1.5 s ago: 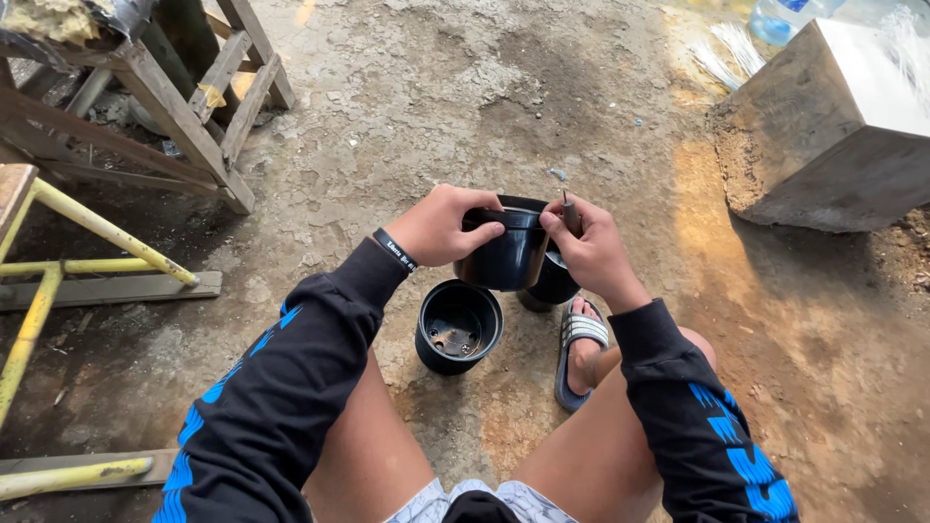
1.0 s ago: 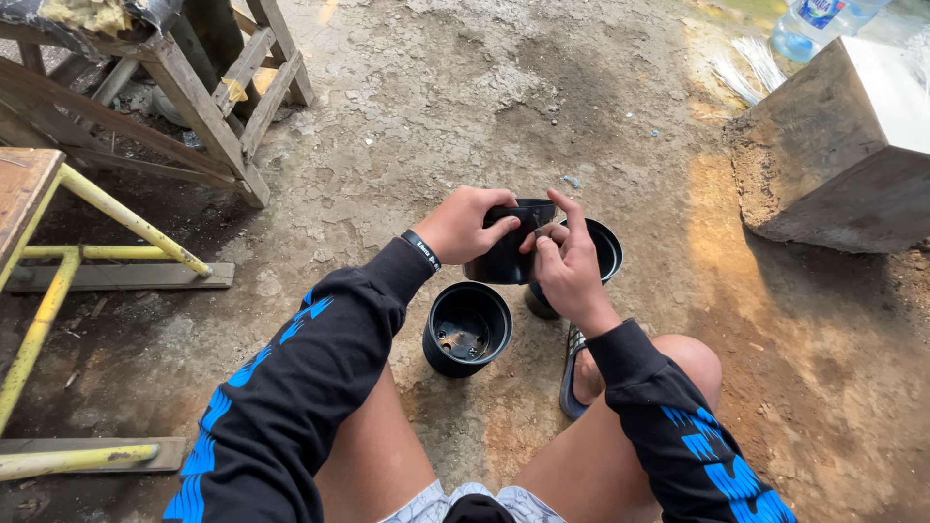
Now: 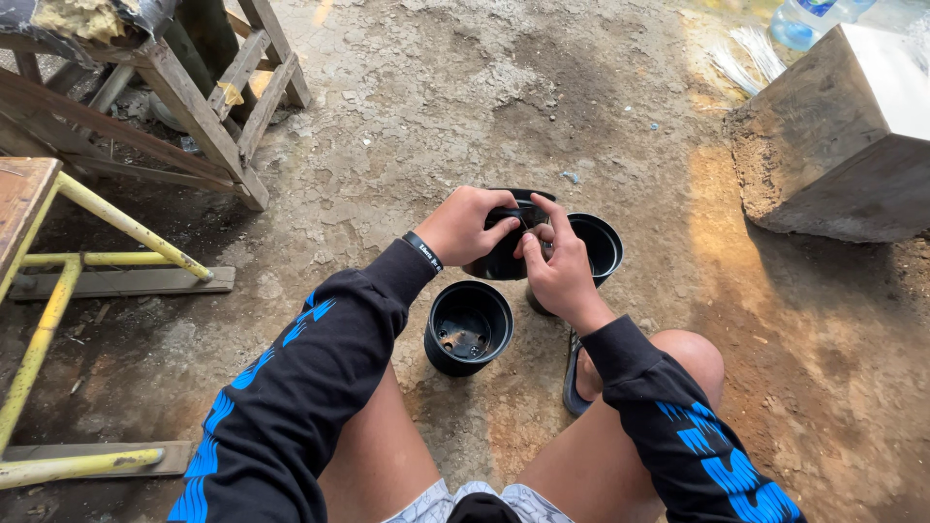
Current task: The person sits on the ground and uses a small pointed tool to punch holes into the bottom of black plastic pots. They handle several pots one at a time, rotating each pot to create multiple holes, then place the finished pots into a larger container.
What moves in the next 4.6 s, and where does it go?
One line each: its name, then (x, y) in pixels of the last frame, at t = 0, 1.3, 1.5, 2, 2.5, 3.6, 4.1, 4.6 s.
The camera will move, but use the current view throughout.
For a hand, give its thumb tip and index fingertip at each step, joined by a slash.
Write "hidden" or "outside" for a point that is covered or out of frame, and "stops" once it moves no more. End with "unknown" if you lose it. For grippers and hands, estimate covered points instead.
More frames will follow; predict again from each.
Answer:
black plastic pot: (509, 235) (510, 231) (510, 231) (510, 229) (505, 205) (524, 149) (525, 151) (520, 194)
small pointed tool: (529, 231) (530, 227) (531, 227) (532, 227) (532, 226) (547, 221) (548, 217) (566, 251)
left hand: (517, 224)/(515, 209) (520, 219)/(515, 205) (520, 219)/(514, 207) (519, 219)/(515, 209) (517, 219)/(516, 211) (527, 221)/(523, 222) (530, 222)/(527, 220) (465, 195)/(489, 183)
right hand: (527, 239)/(534, 196) (527, 232)/(531, 195) (527, 232)/(531, 194) (527, 233)/(530, 195) (527, 233)/(532, 196) (534, 225)/(545, 209) (544, 221)/(551, 210) (548, 256)/(556, 233)

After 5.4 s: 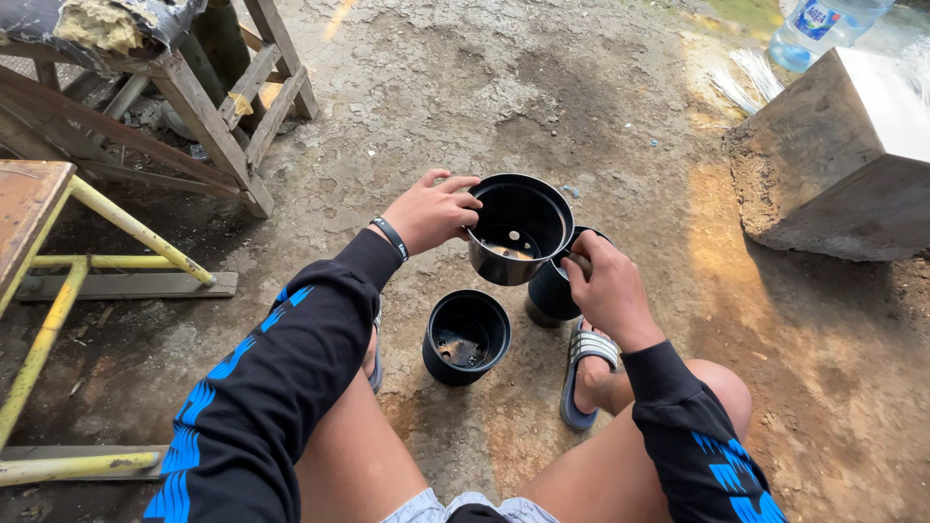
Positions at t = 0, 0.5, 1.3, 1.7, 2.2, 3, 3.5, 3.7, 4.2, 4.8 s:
black plastic pot: (517, 228) (486, 198) (506, 211) (487, 205) (498, 237) (501, 240) (502, 236) (502, 234) (503, 208) (507, 185)
small pointed tool: (574, 260) (549, 277) (556, 267) (550, 262) (550, 258) (538, 256) (539, 255) (538, 256) (539, 251) (538, 245)
left hand: (465, 240)/(466, 229) (487, 252)/(485, 250) (517, 252)/(515, 249) (513, 240)/(510, 239) (516, 238)/(513, 228) (521, 246)/(521, 236) stops
right hand: (567, 259)/(575, 255) (531, 276)/(537, 238) (538, 264)/(554, 218) (542, 263)/(549, 228) (539, 254)/(549, 217) (529, 255)/(541, 212) (529, 257)/(535, 213) (529, 257)/(534, 214) (528, 251)/(535, 226) (530, 251)/(541, 233)

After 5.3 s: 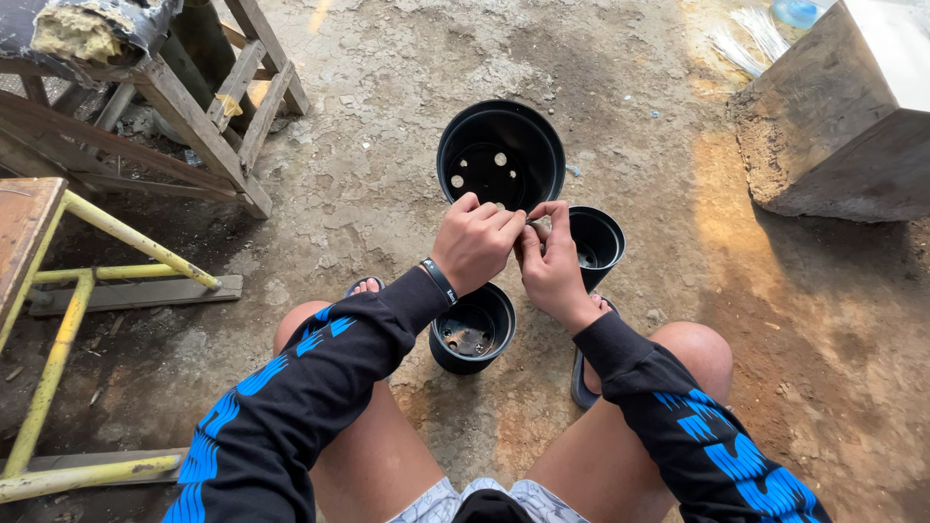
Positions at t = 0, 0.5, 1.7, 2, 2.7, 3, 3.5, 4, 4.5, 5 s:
black plastic pot: (501, 160) (503, 152) (511, 192) (521, 197) (516, 157) (518, 158) (516, 160) (515, 154) (513, 151) (505, 149)
small pointed tool: (532, 228) (530, 215) (541, 233) (574, 224) (542, 238) (545, 237) (547, 235) (543, 237) (541, 236) (541, 229)
left hand: (513, 227)/(518, 215) (513, 211)/(511, 211) (511, 239)/(505, 214) (478, 233)/(491, 210) (503, 214)/(503, 215) (503, 213)/(507, 212) (502, 217)/(504, 218) (502, 211)/(504, 212) (502, 210)/(511, 200) (499, 207)/(501, 207)
right hand: (522, 227)/(532, 217) (528, 219)/(540, 213) (530, 230)/(539, 212) (566, 223)/(570, 211) (527, 234)/(533, 199) (528, 232)/(534, 210) (531, 232)/(539, 210) (525, 233)/(536, 204) (525, 237)/(539, 188) (530, 226)/(551, 185)

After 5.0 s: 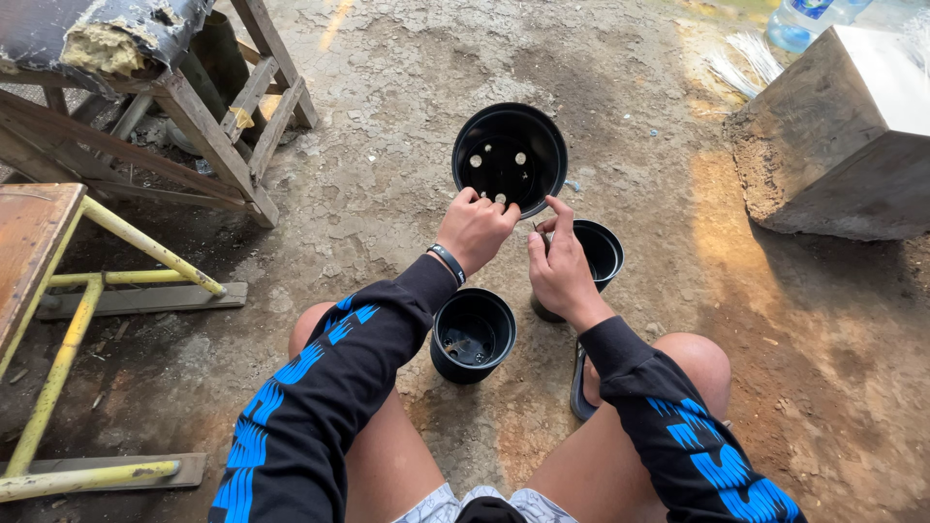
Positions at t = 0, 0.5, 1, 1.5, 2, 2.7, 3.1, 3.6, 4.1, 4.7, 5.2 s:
black plastic pot: (509, 161) (497, 210) (498, 212) (497, 212) (499, 213) (497, 211) (505, 179) (517, 165) (534, 152) stops
small pointed tool: (542, 238) (523, 240) (524, 242) (525, 242) (525, 243) (526, 242) (527, 237) (531, 235) stops
left hand: (502, 217)/(503, 217) (508, 234)/(505, 228) (510, 235)/(508, 230) (511, 235)/(507, 232) (512, 235)/(507, 233) (512, 235)/(506, 233) (512, 238)/(507, 233) (515, 229)/(512, 225) (518, 219)/(527, 201) stops
right hand: (532, 236)/(552, 197) (519, 243)/(533, 201) (517, 244)/(530, 202) (517, 244)/(526, 202) (517, 244)/(526, 202) (519, 243)/(524, 202) (520, 240)/(527, 220) (524, 234)/(536, 217) (530, 233)/(544, 215) stops

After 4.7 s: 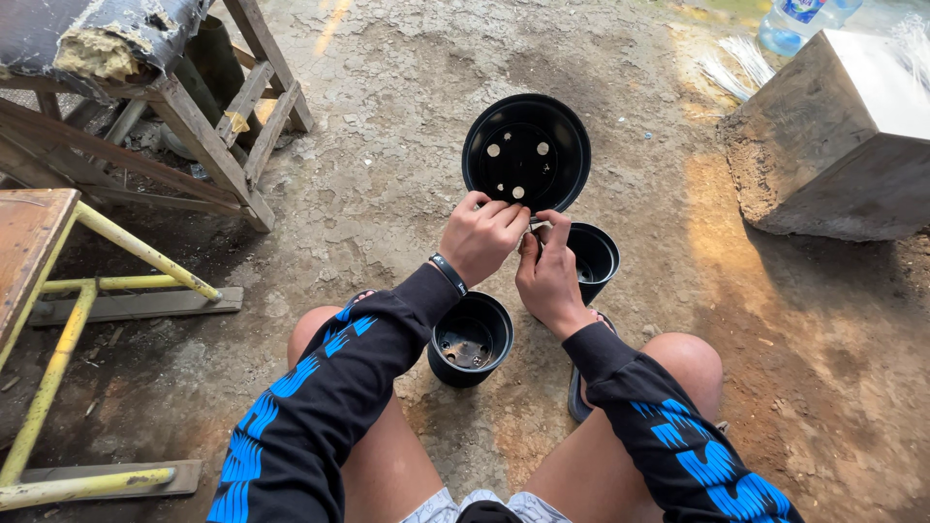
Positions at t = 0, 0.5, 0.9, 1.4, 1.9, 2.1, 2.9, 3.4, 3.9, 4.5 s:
black plastic pot: (526, 157) (529, 155) (524, 154) (529, 152) (514, 191) (514, 203) (514, 182) (514, 171) (518, 193) (519, 186)
right hand: (527, 237)/(541, 215) (527, 235)/(539, 215) (525, 234)/(537, 212) (524, 233)/(536, 212) (523, 233)/(532, 207) (522, 234)/(531, 208) (521, 236)/(532, 211) (521, 233)/(532, 210) (523, 222)/(536, 198) (521, 224)/(541, 196)

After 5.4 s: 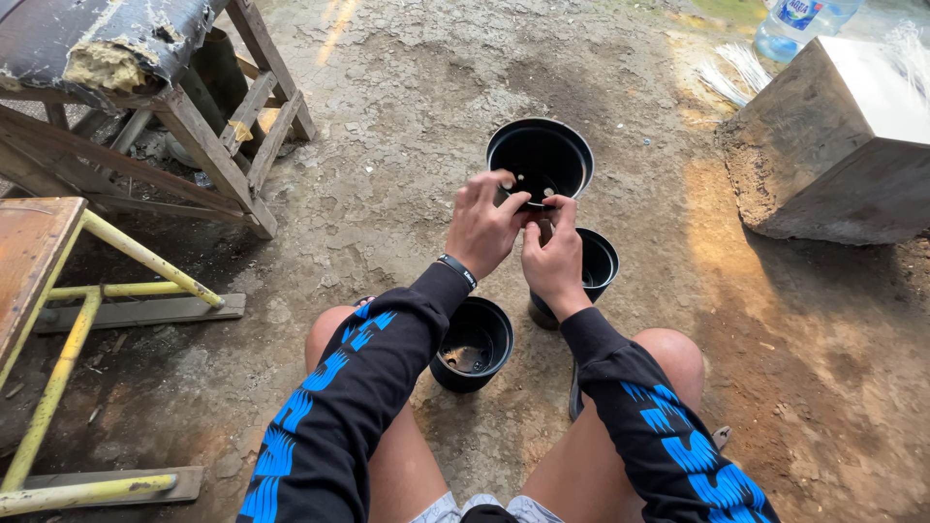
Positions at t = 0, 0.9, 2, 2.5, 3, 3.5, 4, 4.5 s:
black plastic pot: (539, 170) (529, 180) (524, 185) (523, 183) (526, 182) (528, 182) (526, 170) (533, 153)

